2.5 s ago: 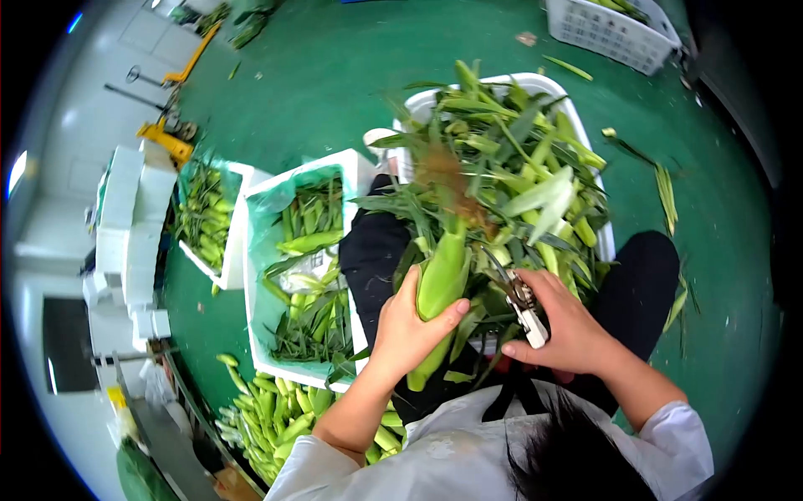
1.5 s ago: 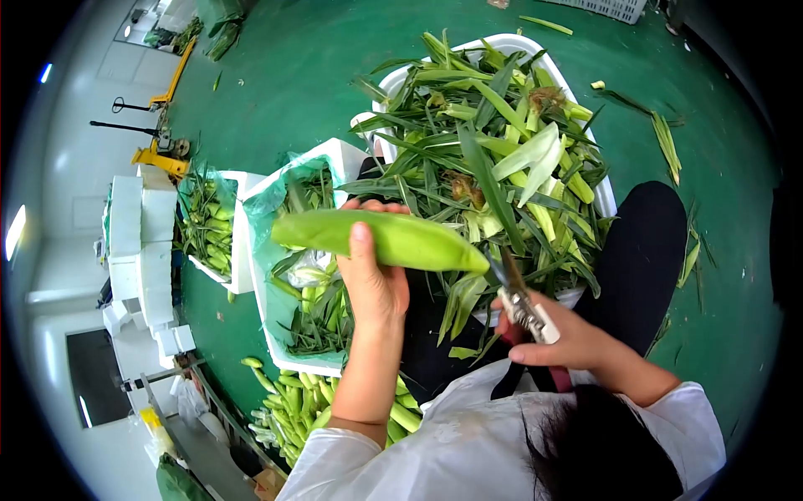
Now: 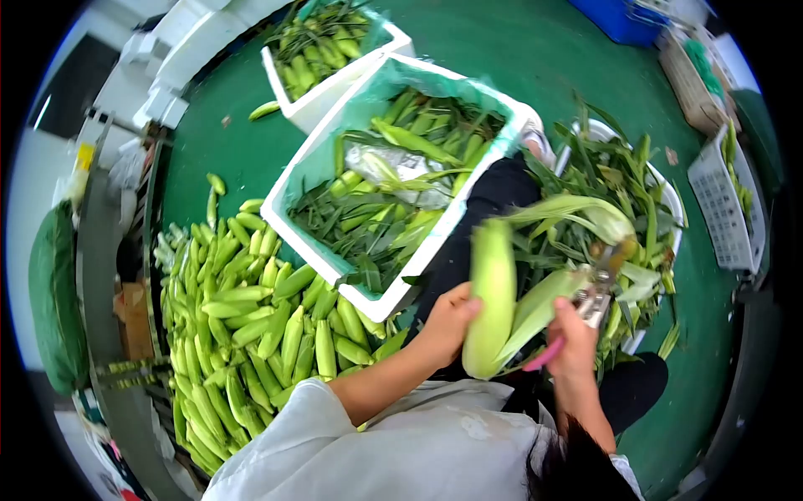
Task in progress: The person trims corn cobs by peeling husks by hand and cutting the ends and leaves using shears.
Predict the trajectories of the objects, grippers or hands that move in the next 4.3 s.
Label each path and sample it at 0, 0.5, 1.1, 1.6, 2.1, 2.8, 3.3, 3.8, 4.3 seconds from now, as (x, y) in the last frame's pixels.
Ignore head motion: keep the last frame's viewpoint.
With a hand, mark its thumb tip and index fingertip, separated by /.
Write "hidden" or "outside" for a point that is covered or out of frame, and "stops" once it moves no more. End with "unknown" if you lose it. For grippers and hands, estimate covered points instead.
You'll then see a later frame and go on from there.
pruning shears with pink handles: (592, 298) (642, 303) (605, 394) (606, 319) (635, 357) (627, 379) (618, 339) (620, 331) (645, 334)
green corn cob: (491, 298) (192, 372) hidden hidden hidden hidden hidden hidden hidden
green corn cob: hidden (458, 169) (462, 172) (617, 211) (645, 328) (720, 311) (667, 306) (627, 279) (603, 288)
left hand: (486, 294)/(499, 276) (193, 373)/(199, 346) (469, 175)/(459, 170) (564, 224)/(547, 187) (580, 338)/(589, 294) (684, 302)/(672, 242) (609, 279)/(606, 266) (597, 250)/(576, 231) (579, 277)/(584, 248)
right hand: (559, 300)/(574, 275) (661, 303)/(626, 309) (613, 411)/(586, 399) (583, 349)/(606, 298) (623, 389)/(617, 363) (615, 399)/(614, 356) (597, 347)/(621, 319) (598, 343)/(629, 315) (631, 352)/(658, 330)

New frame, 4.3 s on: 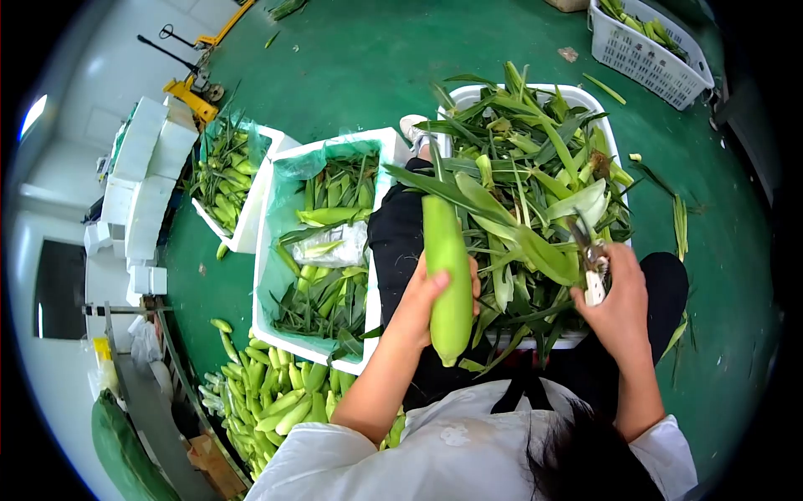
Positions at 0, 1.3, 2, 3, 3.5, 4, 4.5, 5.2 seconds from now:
pruning shears with pink handles: (592, 263) (581, 266) (455, 327) (540, 316) (545, 300) (702, 167) (611, 234) (590, 309)
green corn cob: (448, 278) (510, 321) (249, 444) hidden hidden hidden hidden hidden
green corn cob: hidden hidden hidden (325, 251) (472, 262) (676, 142) hidden hidden
plastic-wrapped ice bottle: (331, 244) (331, 244) (331, 244) (331, 244) (331, 244) (331, 244) (328, 245) (284, 241)
left hand: (441, 274)/(458, 234) (506, 348)/(529, 298) (263, 447)/(274, 443) (320, 220)/(335, 225) (478, 302)/(454, 239) (474, 242)/(456, 199) (325, 255)/(324, 245) (283, 249)/(267, 234)
right hand: (588, 290)/(606, 249) (555, 317)/(537, 294) (454, 364)/(432, 340) (534, 319)/(500, 313) (530, 341)/(543, 276) (692, 145)/(675, 144) (616, 240)/(601, 224) (582, 317)/(580, 301)

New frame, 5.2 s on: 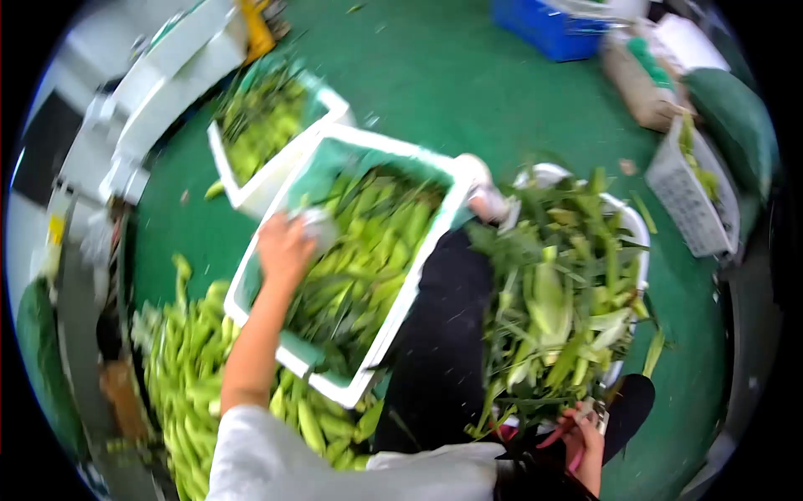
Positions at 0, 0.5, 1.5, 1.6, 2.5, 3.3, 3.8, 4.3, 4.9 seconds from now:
pruning shears with pink handles: (590, 415) (547, 415) hidden (768, 184) (549, 425) (557, 405) (594, 391) (673, 369) (686, 334)
plastic-wrapped ice bottle: (314, 232) (347, 232) hidden hidden hidden hidden hidden hidden hidden
green corn cob: hidden hidden hidden hidden (308, 267) (368, 274) (542, 382) (634, 385) (632, 354)
left hand: (308, 240)/(301, 218) (291, 189)/(280, 171) unknown
right hand: (584, 421)/(581, 404) (529, 427)/(525, 414) unknown

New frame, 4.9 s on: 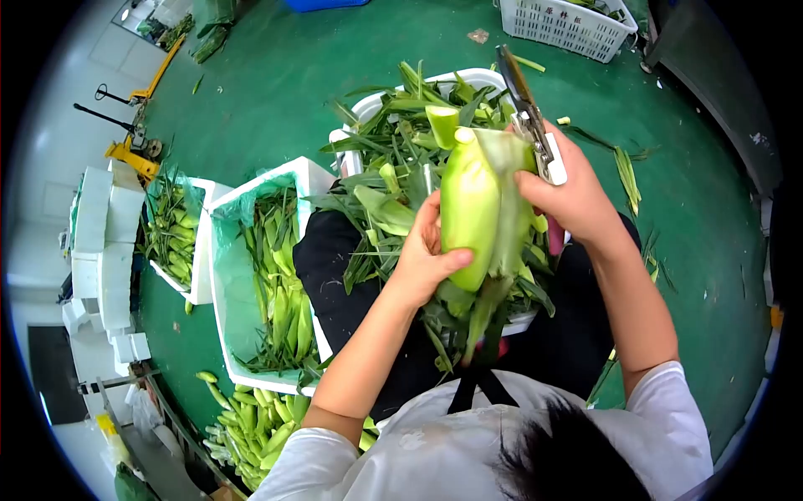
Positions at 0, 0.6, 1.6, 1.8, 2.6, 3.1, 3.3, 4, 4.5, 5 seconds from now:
pruning shears with pink handles: (534, 132) (549, 242) (504, 293) (512, 299) (478, 291) (467, 333) (452, 346) (387, 307) (526, 270) (486, 284)
green corn cob: (470, 207) (502, 274) (412, 323) (436, 320) (380, 334) outside hidden hidden hidden hidden
green corn cob: hidden hidden hidden hidden hidden hidden hidden (293, 300) (411, 281) (396, 251)
left hand: (474, 250)/(461, 190) (462, 326)/(510, 269) (391, 305)/(443, 325) (424, 334)/(450, 308) (355, 348)/(400, 323) (237, 488)/(233, 471) (223, 346)/(229, 338) (304, 341)/(268, 318) (380, 328)/(369, 275) (396, 264)/(390, 230)
right hand: (515, 177)/(512, 140) (541, 290)/(514, 249) (500, 335)/(486, 300) (500, 329)/(491, 317) (464, 327)/(459, 308) (476, 352)/(454, 334) (453, 382)/(440, 343) (381, 349)/(387, 284) (518, 305)/(521, 298) (467, 324)/(477, 276)

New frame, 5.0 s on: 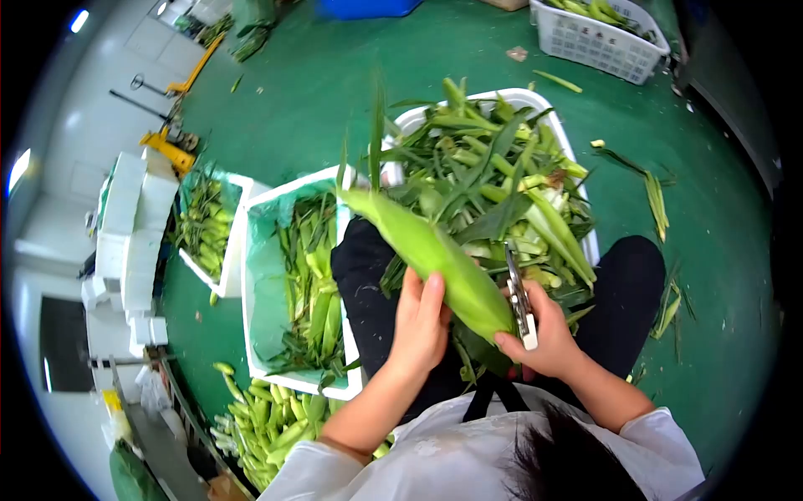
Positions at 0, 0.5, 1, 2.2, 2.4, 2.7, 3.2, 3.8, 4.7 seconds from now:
pruning shears with pink handles: (518, 301) (531, 293) (543, 315) (484, 344) (471, 337) (421, 314) (513, 320) (620, 56) (500, 329)
green corn cob: (437, 263) (433, 281) (444, 328) hidden hidden hidden hidden hidden hidden
green corn cob: hidden hidden hidden (322, 309) (300, 310) (361, 299) (448, 262) outside hidden
left hand: (438, 276)/(432, 243) (449, 312)/(432, 272) (433, 354)/(467, 330) (328, 313)/(313, 323) (298, 316)/(298, 324) (363, 351)/(334, 318) (421, 288)/(450, 306) (341, 284)/(341, 262) (314, 301)/(301, 298)
right hand: (497, 337)/(510, 292) (517, 338)/(522, 271) (540, 361)/(528, 339) (477, 385)/(467, 350) (459, 378)/(457, 332) (412, 356)/(420, 293) (507, 357)/(499, 329) (622, 15)/(604, 35) (480, 365)/(489, 325)

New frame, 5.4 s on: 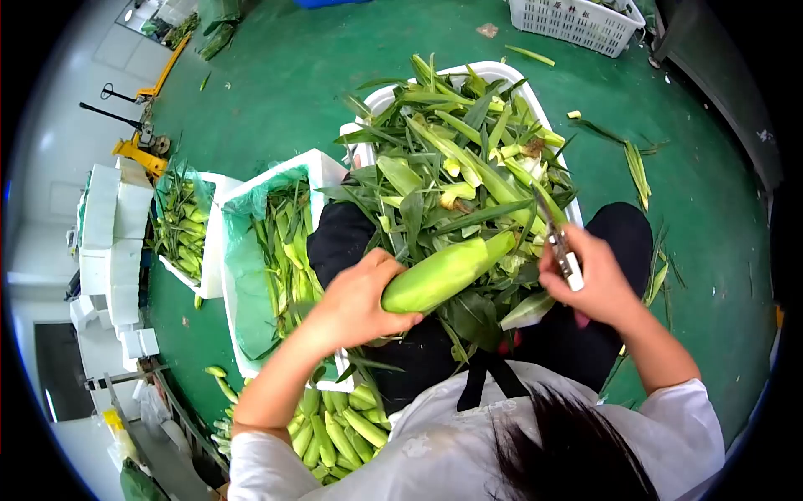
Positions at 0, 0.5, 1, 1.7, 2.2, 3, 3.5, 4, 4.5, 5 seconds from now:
pruning shears with pink handles: (561, 248) (505, 271) (525, 278) (489, 276) (502, 343) (461, 139) (478, 290) (515, 251) (504, 207) (510, 165)
green corn cob: (442, 273) (444, 237) (430, 277) (427, 283) (309, 351) hidden hidden hidden hidden hidden
green corn cob: hidden hidden hidden hidden hidden (334, 301) (269, 285) (443, 292) (452, 271) (457, 285)
left hand: (416, 319)/(405, 273) (419, 286)/(376, 255) (375, 266)/(440, 239) (440, 312)/(414, 276) (274, 349)/(316, 316) (344, 317)/(332, 308) (263, 326)/(267, 310) (403, 308)/(445, 326) (451, 340)/(422, 293) (421, 338)/(410, 260)
right hand: (539, 285)/(546, 250) (484, 321)/(488, 269) (512, 319)/(502, 268) (489, 313)/(479, 252) (502, 390)/(478, 346) (458, 154)/(453, 137) (451, 317)/(448, 257) (520, 305)/(518, 255) (491, 242)/(480, 215) (491, 187)/(494, 197)

